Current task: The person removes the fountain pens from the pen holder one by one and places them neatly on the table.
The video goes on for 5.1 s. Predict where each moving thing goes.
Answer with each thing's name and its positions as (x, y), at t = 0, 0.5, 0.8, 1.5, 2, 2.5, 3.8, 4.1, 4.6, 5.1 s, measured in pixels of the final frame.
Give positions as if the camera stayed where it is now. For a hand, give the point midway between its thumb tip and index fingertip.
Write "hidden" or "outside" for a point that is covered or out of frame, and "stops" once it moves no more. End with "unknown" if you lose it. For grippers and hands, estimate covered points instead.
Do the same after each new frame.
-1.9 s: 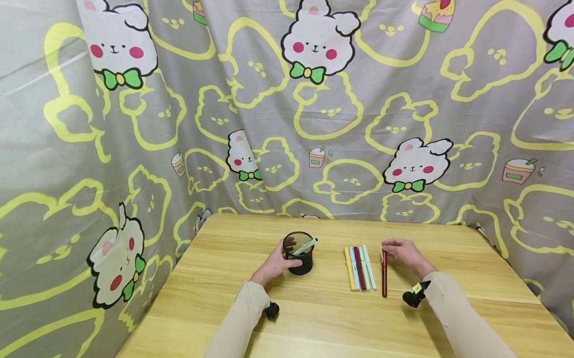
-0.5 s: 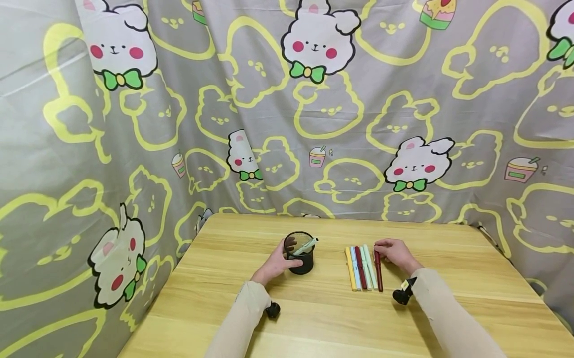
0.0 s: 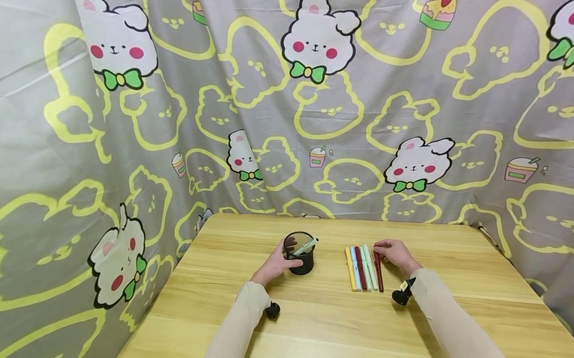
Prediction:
dark red fountain pen: (378, 271) (376, 269) (368, 263) stops
pale green fountain pen: (304, 248) (304, 248) (304, 248) (304, 248) (304, 248) (304, 248) (305, 246) (307, 244) (309, 236) (316, 228)
right hand: (376, 248) (377, 249) (378, 251) (360, 241) (334, 242) (319, 239) (313, 235) (314, 230) (323, 221) (333, 211)

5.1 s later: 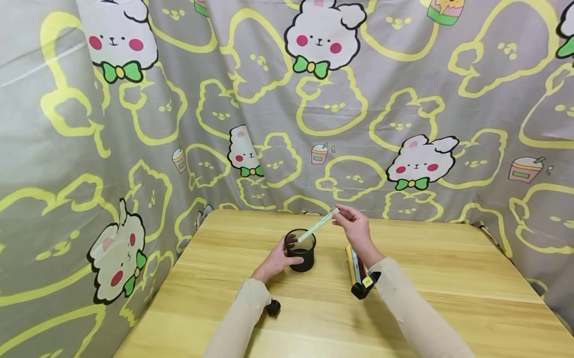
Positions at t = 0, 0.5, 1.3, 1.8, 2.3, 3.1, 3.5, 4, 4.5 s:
pale green fountain pen: (317, 226) (330, 225) (352, 229) (368, 237) (381, 245) (392, 262) (389, 264) stops
right hand: (335, 209) (347, 207) (370, 211) (382, 214) (389, 222) (392, 237) (391, 241) (388, 243) (385, 244)

